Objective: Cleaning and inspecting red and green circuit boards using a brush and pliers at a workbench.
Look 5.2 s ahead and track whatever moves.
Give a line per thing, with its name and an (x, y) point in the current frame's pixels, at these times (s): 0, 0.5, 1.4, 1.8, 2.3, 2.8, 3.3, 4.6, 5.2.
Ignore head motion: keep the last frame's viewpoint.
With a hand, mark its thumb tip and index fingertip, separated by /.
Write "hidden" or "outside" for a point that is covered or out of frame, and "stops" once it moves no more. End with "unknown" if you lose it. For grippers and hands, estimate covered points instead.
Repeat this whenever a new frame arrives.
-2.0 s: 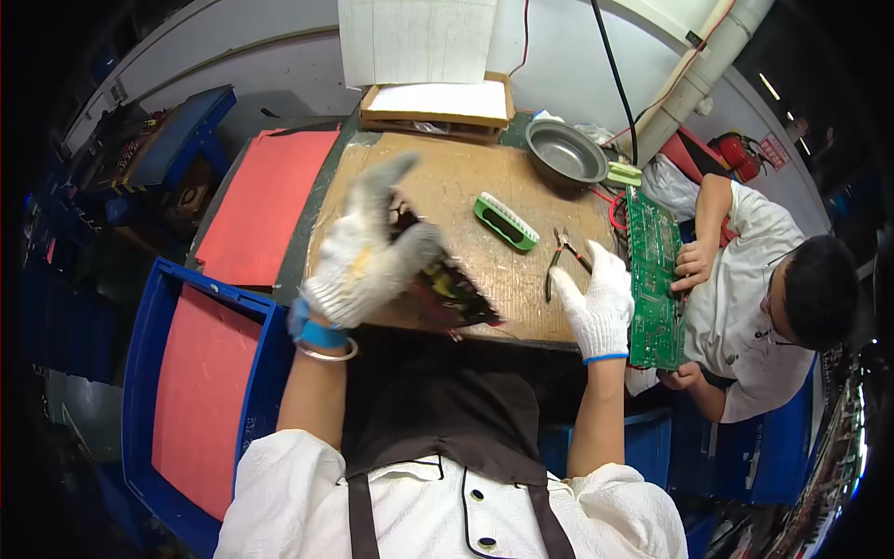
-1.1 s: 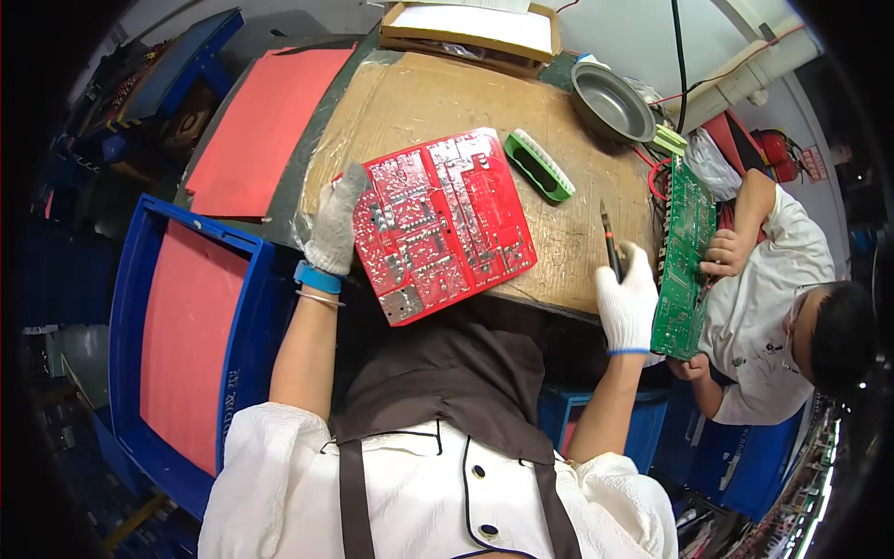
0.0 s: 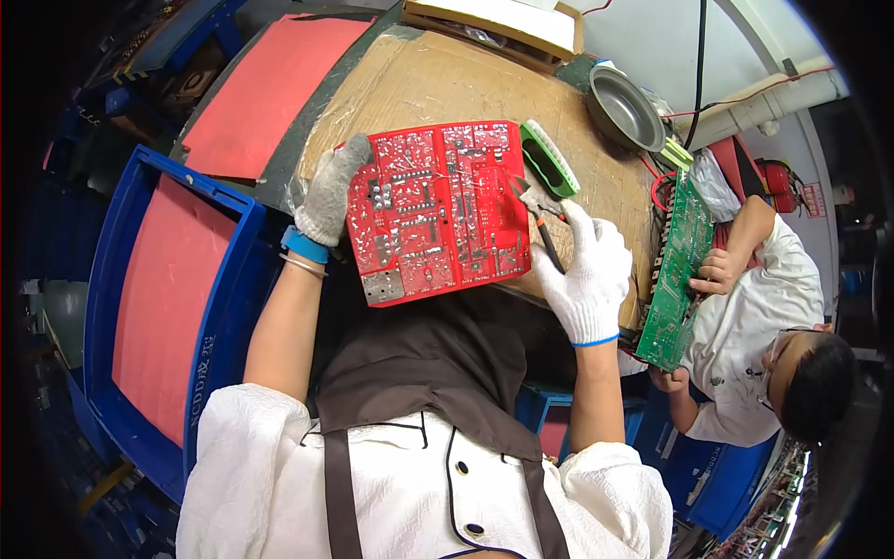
cutting pliers with black and orange handles: (542, 215) (525, 215) (528, 202) (526, 202) (530, 196) (526, 202) (503, 207) (494, 198) (470, 185)
left hand: (355, 138)/(377, 155) (353, 140)/(375, 150) (362, 140)/(379, 156) (364, 139)/(379, 153) (369, 139)/(383, 152) (366, 141)/(380, 152) (361, 150)/(368, 151) (377, 138)/(378, 152) (380, 144)/(387, 149)
right hand: (537, 252)/(565, 206) (535, 254)/(549, 204) (552, 235)/(554, 194) (548, 235)/(553, 191) (553, 232)/(553, 190) (531, 241)/(549, 204) (504, 247)/(528, 217) (513, 237)/(522, 195) (495, 220)/(496, 180)

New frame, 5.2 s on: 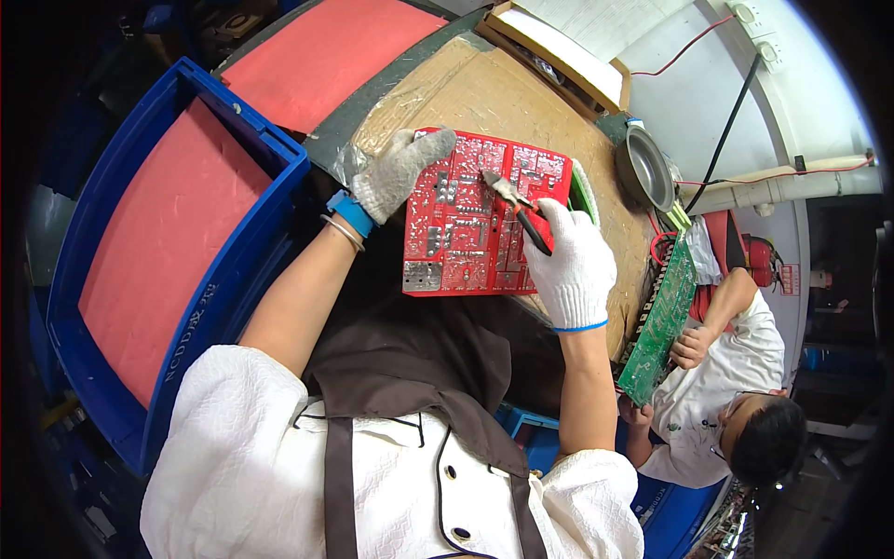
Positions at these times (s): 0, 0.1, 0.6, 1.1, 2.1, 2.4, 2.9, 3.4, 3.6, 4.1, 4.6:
cutting pliers with black and orange handles: (518, 204) (531, 197) (518, 203) (517, 197) (512, 196) (533, 192) (532, 247) (475, 197) (468, 200) (565, 256) (534, 302)
left hand: (439, 140)/(439, 148) (440, 141)/(441, 149) (441, 143)/(444, 151) (447, 139)/(447, 148) (438, 134)/(446, 148) (438, 134)/(443, 144) (404, 125)/(412, 127) (410, 138)/(416, 139) (422, 119)/(413, 160) (436, 136)/(441, 141) (429, 133)/(436, 138)
right hand: (528, 240)/(540, 205) (528, 241)/(543, 206) (527, 238)/(537, 207) (535, 229)/(543, 193) (535, 222)/(541, 187) (536, 225)/(554, 201) (519, 281)/(560, 245) (481, 238)/(505, 196) (467, 242)/(493, 213) (540, 274)/(574, 261) (520, 333)/(558, 304)

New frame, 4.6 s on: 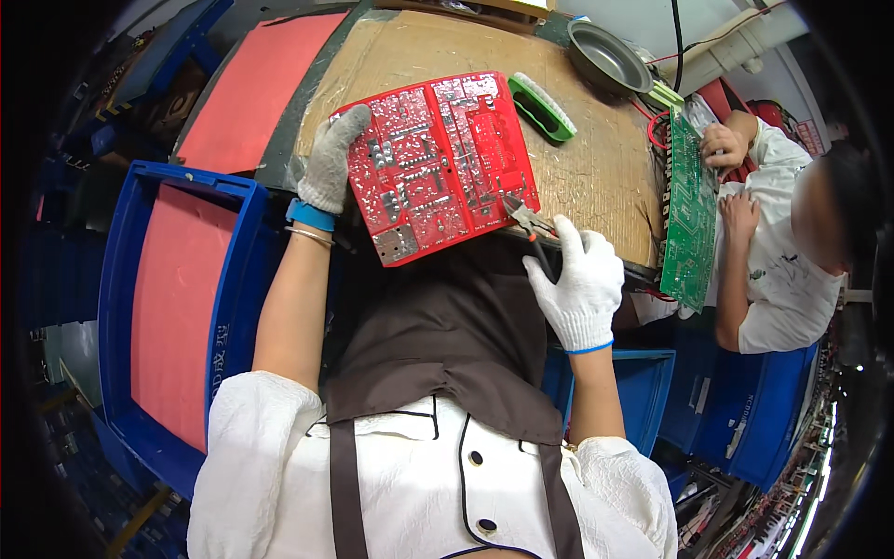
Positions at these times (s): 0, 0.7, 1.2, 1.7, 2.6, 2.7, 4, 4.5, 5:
cutting pliers with black and orange handles: (534, 226) (522, 220) (526, 210) (528, 204) (531, 197) (531, 197) (533, 171) stops
right hand: (532, 264)/(558, 220) (533, 255)/(543, 217) (538, 240)/(548, 198) (538, 234)/(548, 200) (555, 227)/(551, 183) (555, 226)/(551, 182) (566, 192)/(549, 155) (561, 199)/(549, 172) (560, 193)/(549, 151)

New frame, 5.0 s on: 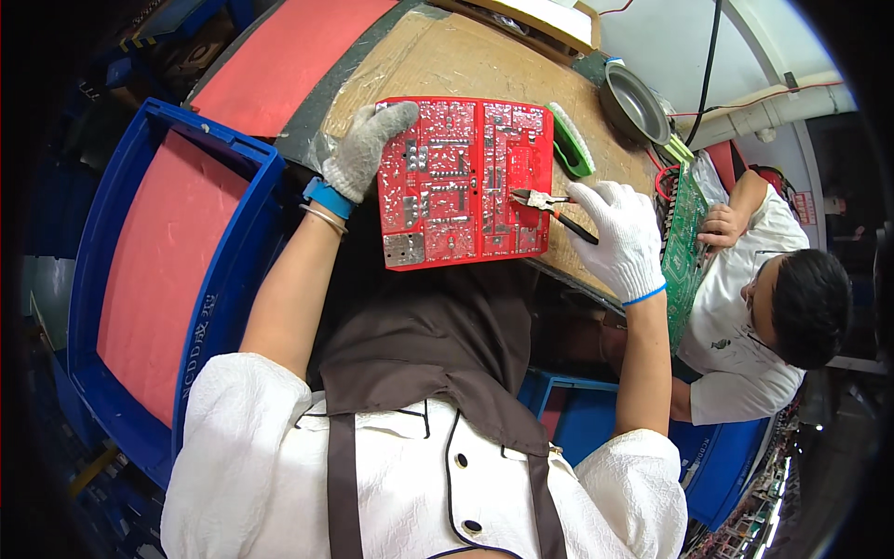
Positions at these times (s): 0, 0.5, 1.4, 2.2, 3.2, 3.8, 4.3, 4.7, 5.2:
red circuit board: (465, 182) (465, 181) (534, 118) (462, 160) (465, 152) stops
cutting pliers with black and orange handles: (550, 205) (542, 214) (590, 158) (589, 253) (496, 217) (494, 210) (492, 210) stops
left hand: (404, 107)/(414, 116) (407, 111)/(415, 117) (501, 58)/(514, 26) (407, 74)/(416, 87) (411, 71)/(421, 86) stops
right hand: (573, 229)/(573, 188) (570, 236)/(564, 204) (568, 184)/(568, 175) (557, 275)/(583, 250) (510, 254)/(523, 205) (520, 244)/(519, 197) (520, 243)/(516, 204) (520, 243)/(516, 202) (512, 246)/(508, 209)

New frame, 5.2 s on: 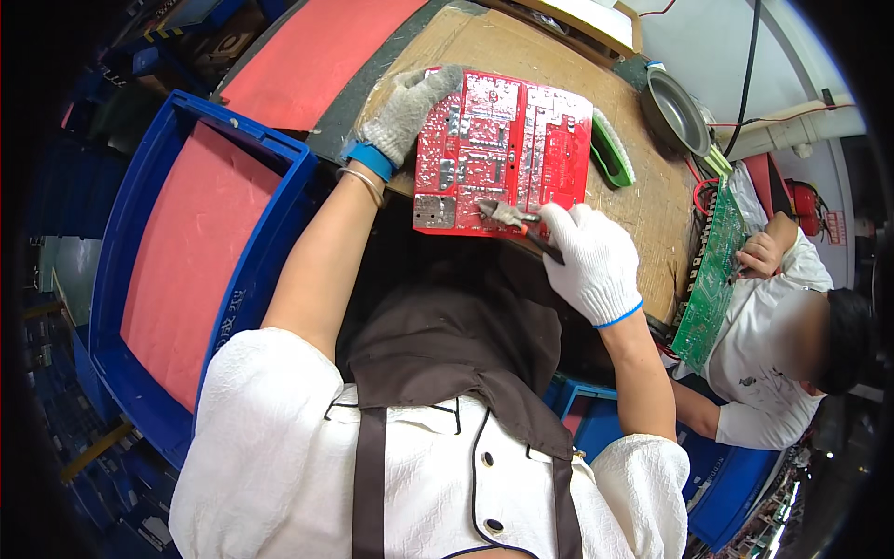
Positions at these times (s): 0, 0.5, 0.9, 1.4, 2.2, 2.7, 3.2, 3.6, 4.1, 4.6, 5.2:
red circuit board: (501, 152) (504, 153) (503, 155) (502, 155) (496, 157) (499, 155) (500, 159) (548, 163) (502, 136) (518, 130) (518, 130)
cutting pliers with black and orange handles: (521, 221) (528, 217) (541, 234) (561, 225) (554, 217) (533, 245) (615, 250) (639, 230) (632, 236) (530, 223) (563, 272)
left hand: (452, 73)/(459, 84) (454, 74)/(460, 85) (449, 73)/(456, 83) (452, 73)/(457, 87) (447, 74)/(454, 86) (451, 71)/(455, 83) (444, 70)/(460, 84) (525, 76)/(534, 76) (449, 47)/(443, 65) (553, 230)/(548, 228) (572, 256)/(564, 261)
right hand: (546, 256)/(544, 217) (555, 252)/(554, 205) (557, 275)/(562, 224) (579, 264)/(586, 218) (576, 255)/(583, 211) (556, 277)/(555, 236) (595, 263)/(607, 246) (603, 245)/(604, 230) (608, 263)/(612, 234) (503, 299)/(564, 241) (543, 332)/(544, 330)

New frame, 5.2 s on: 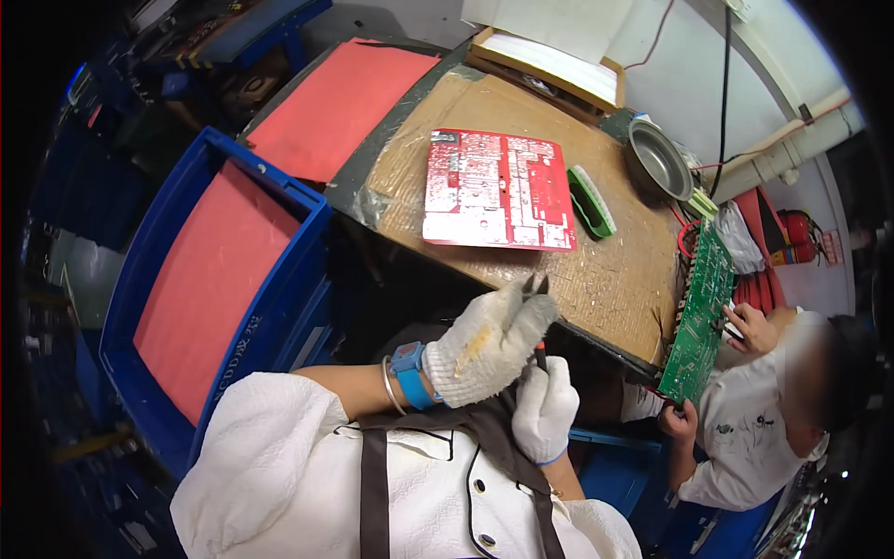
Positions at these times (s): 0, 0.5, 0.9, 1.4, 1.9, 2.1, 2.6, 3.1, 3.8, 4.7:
red circuit board: (497, 190) (497, 190) (497, 190) (495, 195) (496, 201) (498, 202) (498, 198) (499, 200) (499, 203) (487, 223)
cutting pliers with black and orange handles: (536, 314) (535, 360) (533, 289) (574, 188) (563, 176) (565, 181) (570, 172) (563, 179) (616, 265) (555, 251)
left hand: (538, 297)/(536, 304) (540, 353)/(546, 349) (536, 280)/(548, 281) (432, 173)/(399, 157) (442, 197)/(413, 167) (442, 198)/(414, 167) (440, 194)/(415, 165) (441, 196)/(416, 168) (443, 175)/(434, 177) (441, 244)/(427, 234)
right hand: (523, 370)/(524, 369) (560, 390)/(550, 433) (475, 355)/(545, 275) (581, 217)/(593, 183) (587, 203)/(583, 171) (588, 205)/(585, 178) (592, 200)/(590, 166) (584, 200)/(580, 179) (597, 282)/(633, 275) (540, 276)/(566, 243)

